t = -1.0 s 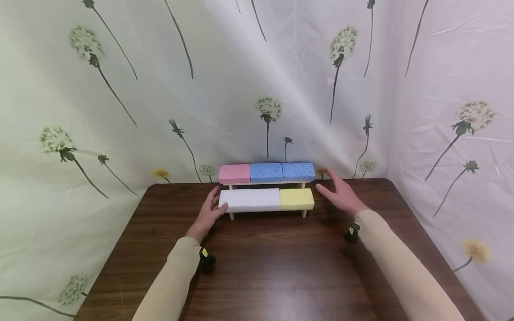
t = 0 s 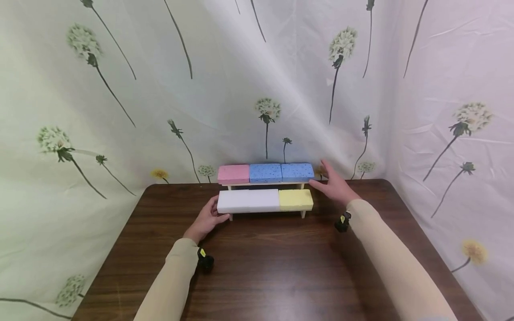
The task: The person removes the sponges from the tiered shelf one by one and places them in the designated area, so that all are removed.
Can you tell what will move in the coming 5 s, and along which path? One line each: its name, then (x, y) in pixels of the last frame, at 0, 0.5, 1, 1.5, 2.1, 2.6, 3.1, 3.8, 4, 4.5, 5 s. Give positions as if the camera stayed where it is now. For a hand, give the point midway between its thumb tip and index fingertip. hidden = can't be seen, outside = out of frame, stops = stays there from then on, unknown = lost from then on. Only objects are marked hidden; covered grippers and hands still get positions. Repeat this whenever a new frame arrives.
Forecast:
blue sponge: (297, 172) (297, 172) (297, 172) (298, 172) (302, 171) (310, 171) (318, 172) (331, 178) (332, 180) (336, 186) (335, 197)
right hand: (305, 169) (299, 170) (296, 169) (295, 170) (301, 170) (310, 169) (315, 170) (330, 177) (332, 179) (335, 186) (334, 195)

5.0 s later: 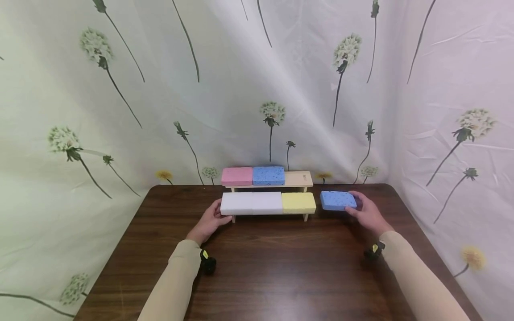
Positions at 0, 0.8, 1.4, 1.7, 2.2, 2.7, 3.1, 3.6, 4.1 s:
blue sponge: (338, 201) (335, 208) (334, 211) (333, 210) (335, 210) (328, 210) stops
right hand: (337, 199) (332, 206) (331, 210) (330, 209) (330, 209) (329, 209) (328, 199) (314, 187) (304, 184)

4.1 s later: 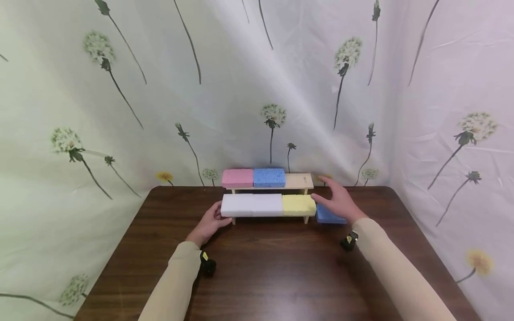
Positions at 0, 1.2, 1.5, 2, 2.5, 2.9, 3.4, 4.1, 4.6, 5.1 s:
blue sponge: (269, 177) (269, 177) (269, 177) (269, 177) (269, 177) (269, 177) (270, 177) (273, 176) (278, 178) (289, 181)
right hand: (305, 186) (277, 177) (276, 177) (273, 176) (273, 176) (270, 176) (268, 176) (271, 175) (277, 178) (288, 180)

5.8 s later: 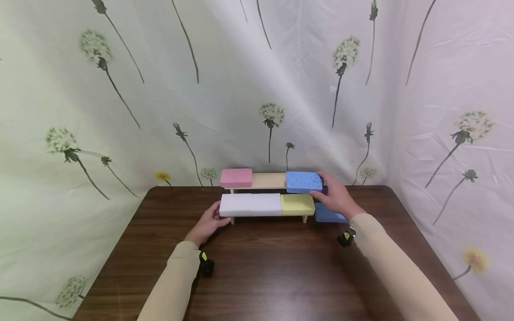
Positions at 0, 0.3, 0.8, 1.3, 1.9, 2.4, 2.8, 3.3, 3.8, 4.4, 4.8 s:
blue sponge: (304, 182) (307, 183) (314, 184) (326, 185) (336, 187) (342, 193) (348, 196) (357, 199) (363, 204) (365, 210) (365, 211)
right hand: (302, 182) (306, 184) (313, 185) (324, 186) (335, 188) (341, 195) (348, 197) (356, 199) (362, 204) (364, 210) (364, 212)

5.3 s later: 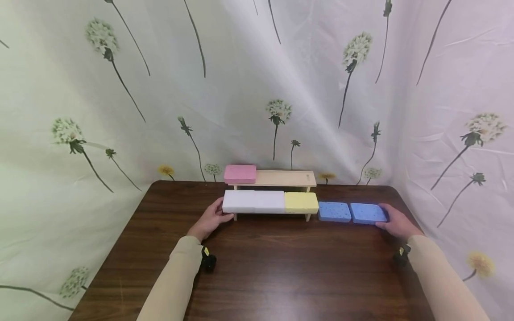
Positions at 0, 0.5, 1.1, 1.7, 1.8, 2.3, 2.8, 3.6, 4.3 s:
right hand: (366, 214) (366, 213) (353, 196) (323, 184) (319, 181) (298, 175) (277, 171) (254, 171) (246, 173)

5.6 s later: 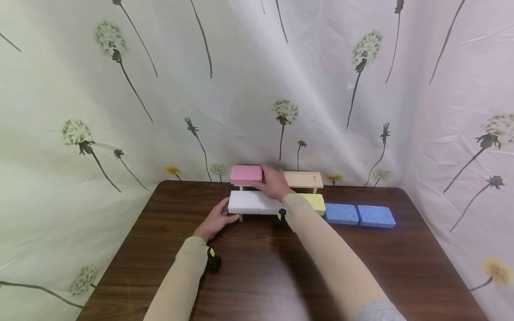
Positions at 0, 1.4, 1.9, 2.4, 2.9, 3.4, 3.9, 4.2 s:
pink sponge: (246, 175) (258, 178) (262, 180) (274, 184) (287, 187) (297, 194) (306, 200) (313, 206)
right hand: (244, 176) (256, 177) (261, 180) (274, 185) (285, 189) (296, 195) (305, 201) (312, 206)

